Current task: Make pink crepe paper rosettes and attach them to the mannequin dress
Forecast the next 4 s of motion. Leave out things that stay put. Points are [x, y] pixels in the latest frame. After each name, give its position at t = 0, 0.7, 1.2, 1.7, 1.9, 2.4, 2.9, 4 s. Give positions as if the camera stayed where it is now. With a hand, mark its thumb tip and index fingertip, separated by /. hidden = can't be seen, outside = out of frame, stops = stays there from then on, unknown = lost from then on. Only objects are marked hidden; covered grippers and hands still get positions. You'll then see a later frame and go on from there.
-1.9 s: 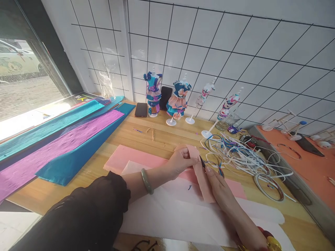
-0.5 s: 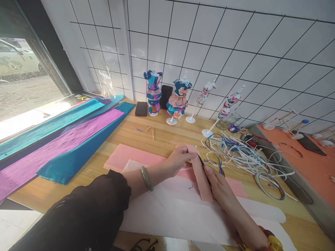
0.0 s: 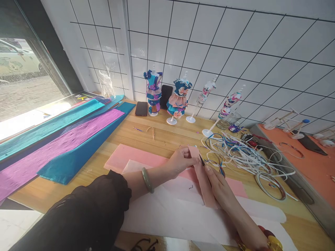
pink crepe paper strip: [202, 176] [203, 178] [204, 178] [202, 178] [203, 180] [204, 182] [205, 182] [201, 183]
right hand: [205, 166]/[196, 165] [205, 167]/[197, 169] stops

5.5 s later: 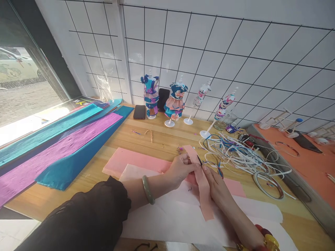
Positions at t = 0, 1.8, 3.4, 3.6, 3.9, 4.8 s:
pink crepe paper strip: [203, 183] [195, 185] [195, 184] [195, 184] [195, 184] [193, 183]
left hand: [205, 166]/[202, 161] [200, 163]/[199, 157] [203, 164]/[199, 158] [203, 164]/[200, 158] [203, 165]/[199, 158] [199, 156]/[196, 157]
right hand: [201, 167]/[196, 172] [206, 167]/[199, 176] [205, 166]/[201, 177] [205, 165]/[203, 177] [205, 165]/[201, 175] [203, 166]/[203, 178]

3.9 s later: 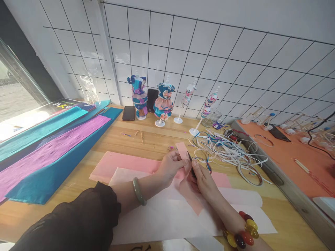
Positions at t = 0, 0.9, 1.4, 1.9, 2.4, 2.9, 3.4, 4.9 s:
left hand: [191, 161]/[188, 155] [187, 154]/[185, 154] [191, 159]/[188, 154] [191, 160]/[188, 156] [192, 161]/[188, 157] [187, 154]/[186, 154] [189, 158]/[186, 154] unknown

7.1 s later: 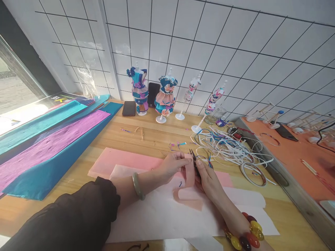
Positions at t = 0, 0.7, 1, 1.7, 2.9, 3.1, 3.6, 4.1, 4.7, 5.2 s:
pink crepe paper strip: [184, 186] [183, 187] [183, 186] [182, 191] [179, 154] [177, 154] [176, 152] [175, 158] [168, 158] [150, 152]
black and yellow snips: [195, 162] hidden hidden [191, 156] stops
white crepe paper strip: [196, 236] [196, 236] [196, 236] [196, 236] [196, 236] [196, 236] [196, 236] [196, 236] [159, 208] [162, 186]
left hand: [194, 161]/[190, 163] [193, 159]/[189, 161] [194, 158]/[192, 154] [200, 180]/[198, 154] [150, 153]/[147, 158] [149, 151]/[146, 157] [146, 148]/[145, 155] [149, 151]/[146, 157] [148, 151]/[146, 157] [145, 154]/[145, 154]

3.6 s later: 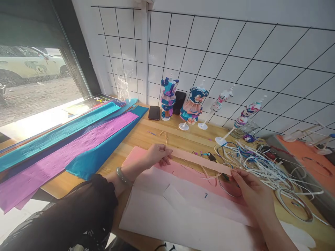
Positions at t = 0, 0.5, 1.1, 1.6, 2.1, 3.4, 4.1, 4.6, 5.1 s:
pink crepe paper strip: [201, 161] [199, 168] [191, 166] [175, 156] [171, 150] [178, 193] [172, 203] [164, 211] [164, 211]
white crepe paper strip: [184, 211] [184, 211] [186, 212] [193, 190] [193, 188] [167, 149] [166, 155] [172, 159] [174, 153]
left hand: [174, 152]/[171, 158] [175, 155]/[171, 160] [176, 155]/[172, 160] [178, 157]/[176, 157] [175, 152]/[176, 158] [173, 152]/[173, 152] [168, 144]/[169, 151] [165, 139]/[168, 146] [163, 136]/[165, 138]
right hand: [233, 173]/[231, 171] [231, 176]/[230, 173] [176, 195]/[179, 200] [178, 164]/[175, 165] [179, 159]/[178, 163] [173, 168]/[170, 162] [173, 167]/[167, 166] [176, 163]/[176, 154] [181, 157]/[179, 163]

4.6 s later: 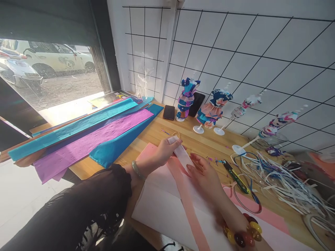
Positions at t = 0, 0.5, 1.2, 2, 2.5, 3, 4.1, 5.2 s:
pink crepe paper strip: [187, 202] [187, 202] [187, 202] [187, 202] [187, 202] [187, 202] [187, 202] [152, 197]
white crepe paper strip: [186, 160] [188, 154] [187, 159] [186, 157] [186, 157] [186, 157] [182, 153] [180, 152]
left hand: [182, 140]/[183, 147] [180, 136]/[180, 138] [192, 159]/[190, 154] [180, 141]/[180, 140] [174, 136]/[174, 135] [189, 154]/[191, 152] [180, 140]/[179, 142] [178, 139]/[177, 141]
right hand: [190, 164]/[190, 156] [196, 159]/[193, 165] [194, 160]/[191, 165] [193, 162]/[191, 168] [193, 161]/[191, 166] [193, 160]/[190, 166] [192, 162]/[190, 167] [160, 213]/[153, 199]

